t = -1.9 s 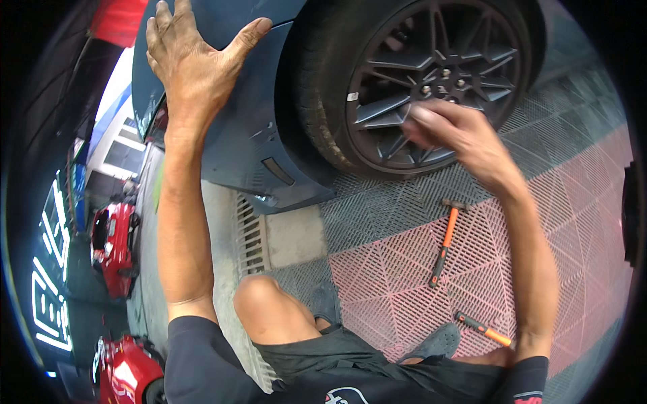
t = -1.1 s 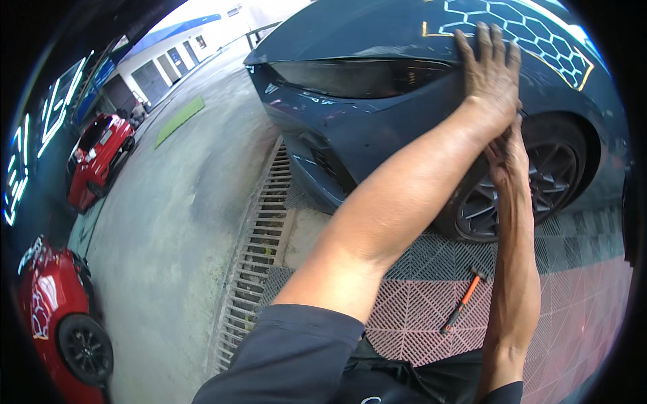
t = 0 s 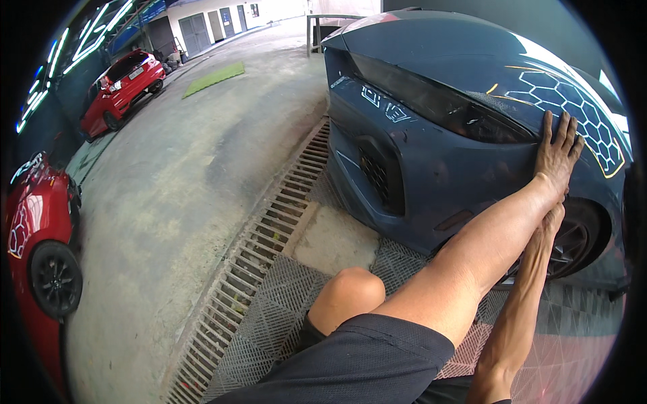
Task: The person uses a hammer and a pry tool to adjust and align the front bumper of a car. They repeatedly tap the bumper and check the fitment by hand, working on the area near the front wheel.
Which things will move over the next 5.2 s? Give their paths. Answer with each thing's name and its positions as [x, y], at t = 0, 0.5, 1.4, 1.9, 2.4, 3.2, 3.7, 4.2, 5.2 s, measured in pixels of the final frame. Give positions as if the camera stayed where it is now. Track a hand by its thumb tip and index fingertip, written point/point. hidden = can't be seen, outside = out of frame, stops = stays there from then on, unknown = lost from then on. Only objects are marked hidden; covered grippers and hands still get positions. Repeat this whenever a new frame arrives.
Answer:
blue-gray car front bumper: [445, 182] [439, 162] [459, 174] [460, 173] [459, 173] [477, 167] [471, 171] [483, 197] [495, 197]
left hand: [568, 187]/[582, 138] [567, 188]/[580, 138] [504, 211]/[499, 211] [507, 209]/[498, 216] [511, 212]/[497, 219] [497, 166]/[490, 136] [494, 164]/[489, 138] [489, 186]/[491, 152] [486, 194]/[487, 162]
right hand: [555, 187]/[554, 181] [559, 189]/[547, 169] [559, 194]/[538, 192] [560, 194]/[537, 193] [559, 190]/[538, 180] [556, 200]/[532, 194] [553, 199]/[532, 194] [545, 230]/[527, 230] [573, 207]/[563, 205]

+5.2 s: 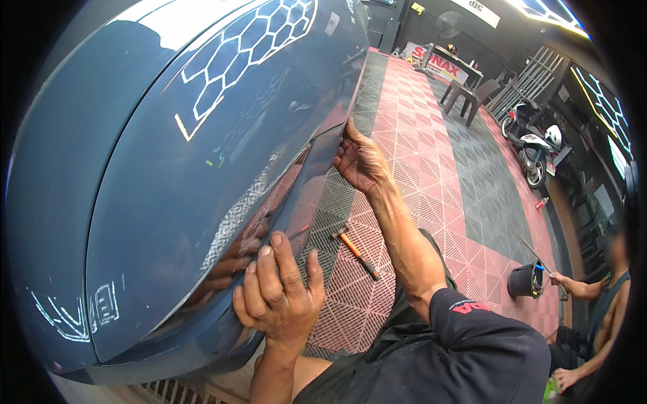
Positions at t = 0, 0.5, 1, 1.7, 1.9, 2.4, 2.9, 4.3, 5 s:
blue-gray car front bumper: [293, 222] [278, 233] [265, 250] [231, 260] [230, 260] [228, 255] [227, 254] [264, 247] [258, 276]
left hand: [311, 254]/[276, 237] [305, 254]/[268, 239] [318, 224]/[316, 199] [316, 210]/[288, 174] [308, 223]/[277, 180] [292, 228]/[266, 185] [293, 226]/[269, 187] [308, 237]/[316, 204] [333, 303]/[323, 297]
right hand: [352, 118]/[334, 124] [348, 121]/[328, 120] [343, 126]/[318, 124] [335, 122]/[311, 125] [339, 123]/[315, 125] [329, 121]/[314, 124] [326, 123]/[316, 123] [330, 144]/[314, 151] [357, 159]/[334, 164]

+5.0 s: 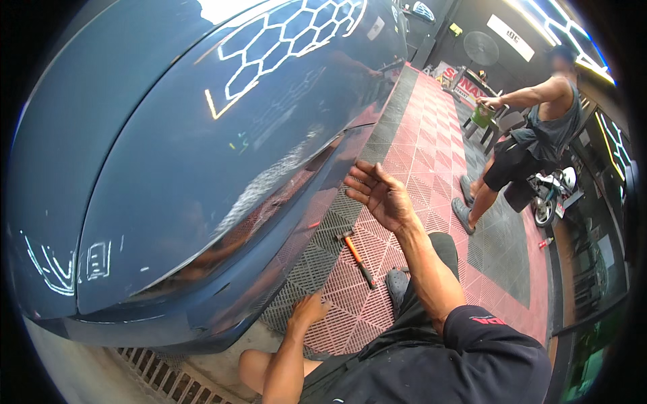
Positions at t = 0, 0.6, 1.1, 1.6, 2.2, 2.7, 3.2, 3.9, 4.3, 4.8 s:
blue-gray car front bumper: [268, 258] [268, 258] [268, 258] [268, 258] [299, 228] [305, 212] [299, 233] [295, 235] [297, 241] [281, 250]
left hand: [328, 303]/[319, 296] [336, 291]/[328, 281] [312, 310]/[301, 302] [318, 282]/[315, 275] [343, 188]/[336, 162] [357, 184]/[343, 161] [354, 180]/[345, 160] [349, 182]/[338, 161] [347, 195]/[336, 177] [350, 282]/[341, 269]
right hand: [381, 163]/[357, 164] [414, 153]/[385, 151] [401, 185]/[373, 189] [381, 155]/[358, 156] [368, 130]/[347, 136] [364, 128]/[350, 138] [356, 129]/[344, 136] [362, 125]/[345, 130] [359, 130]/[342, 141] [347, 138]/[329, 150]

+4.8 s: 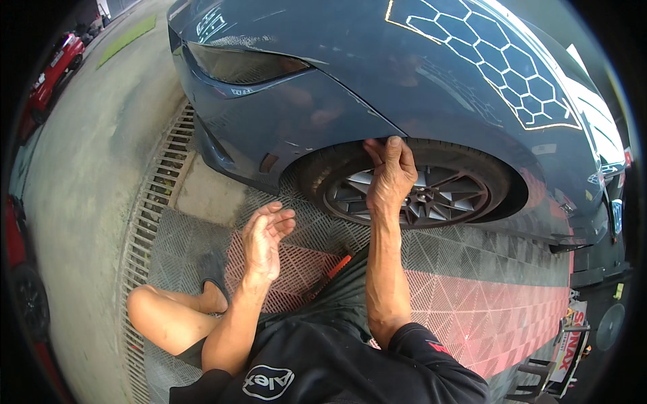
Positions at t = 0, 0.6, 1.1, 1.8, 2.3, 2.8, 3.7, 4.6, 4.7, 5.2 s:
blue-gray car front bumper: [263, 121] [243, 124] [239, 126] [278, 120] [265, 122] [222, 121] stops
left hand: [269, 213]/[281, 204] [318, 115]/[319, 78] [328, 108]/[328, 79] [343, 163]/[344, 148] [331, 149]/[347, 142] [371, 120]/[325, 79] [328, 93]/[280, 62] [279, 86]/[299, 72] [275, 85]/[294, 70] [225, 83]/[225, 65]
right hand: [397, 140]/[381, 137] [408, 141]/[380, 135] [407, 143]/[380, 135] [412, 147]/[386, 142] [403, 138]/[396, 134] [417, 161]/[399, 159] [398, 227]/[394, 229] [393, 242]/[382, 251] [394, 242]/[381, 250] [402, 252]/[391, 261]

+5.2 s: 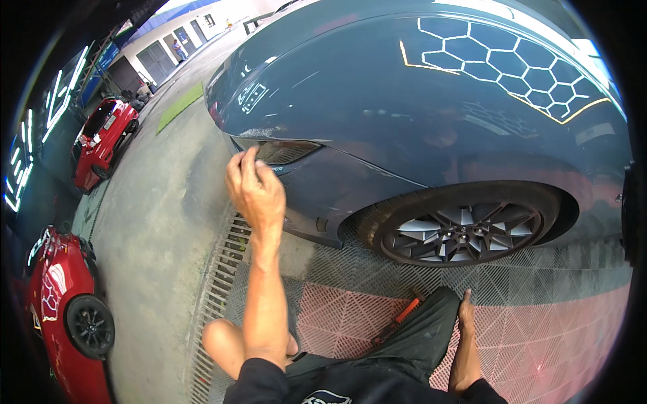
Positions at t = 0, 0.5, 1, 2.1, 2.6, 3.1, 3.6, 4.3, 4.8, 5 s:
left hand: [267, 165]/[264, 150] [301, 281]/[300, 263] [296, 327]/[296, 317] [144, 273]/[151, 272] [143, 208]/[152, 209] [142, 188]/[146, 190] [147, 171]/[151, 175] [160, 173]/[164, 178] [166, 148]/[167, 154] [187, 110]/[189, 115]
right hand: [468, 289]/[459, 299] [418, 335]/[458, 319] [380, 381]/[428, 361] outside [193, 369]/[220, 382] [248, 183]/[278, 212] [351, 180]/[374, 204] [381, 271]/[380, 280] [218, 113]/[223, 135] [226, 73]/[227, 94]

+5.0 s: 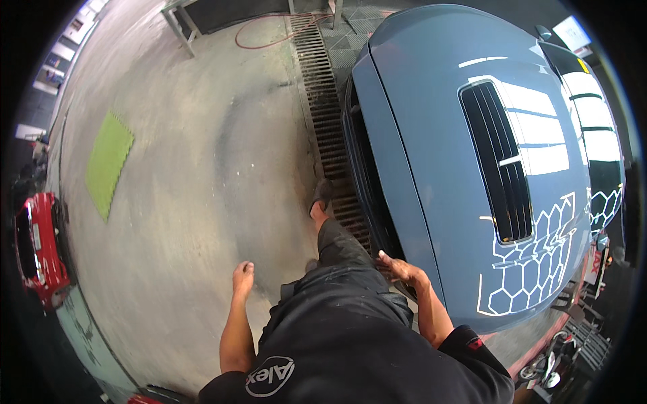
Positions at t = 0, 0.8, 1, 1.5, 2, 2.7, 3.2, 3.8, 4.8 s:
left hand: [250, 265]/[248, 263] [229, 136]/[230, 141] [233, 84]/[231, 91] [344, 25]/[346, 29] [413, 21]/[408, 30] [423, 21]/[415, 31] [422, 25]/[411, 34] [419, 27]/[410, 36] [408, 26]/[399, 41]
right hand: [384, 253]/[379, 264] [350, 69]/[351, 91] [351, 70]/[353, 90] [345, 90]/[337, 109] [348, 59]/[333, 72] [324, 25]/[306, 32] [308, 25]/[292, 30] [291, 48]/[277, 53] [276, 35]/[265, 47]

